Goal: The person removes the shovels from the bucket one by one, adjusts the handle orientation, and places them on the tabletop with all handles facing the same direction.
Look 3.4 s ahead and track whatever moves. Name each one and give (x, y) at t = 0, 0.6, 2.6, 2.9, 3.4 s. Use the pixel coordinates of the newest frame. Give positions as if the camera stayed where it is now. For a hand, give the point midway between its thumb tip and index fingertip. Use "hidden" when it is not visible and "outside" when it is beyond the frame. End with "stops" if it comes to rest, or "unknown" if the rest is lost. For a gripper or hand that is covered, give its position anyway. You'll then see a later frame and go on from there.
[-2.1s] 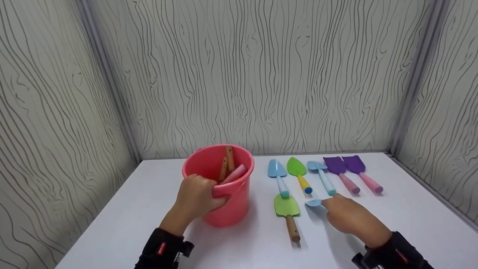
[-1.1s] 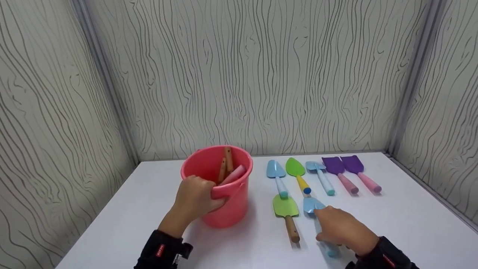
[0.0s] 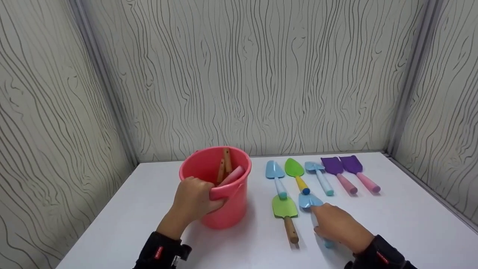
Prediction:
right hand: (319, 230) (318, 228) (230, 187) (227, 187) unknown

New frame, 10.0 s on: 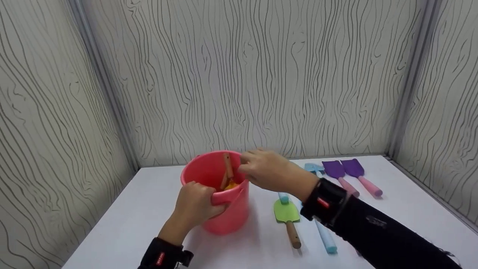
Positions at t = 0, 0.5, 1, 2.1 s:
right hand: (247, 181) (225, 189) unknown

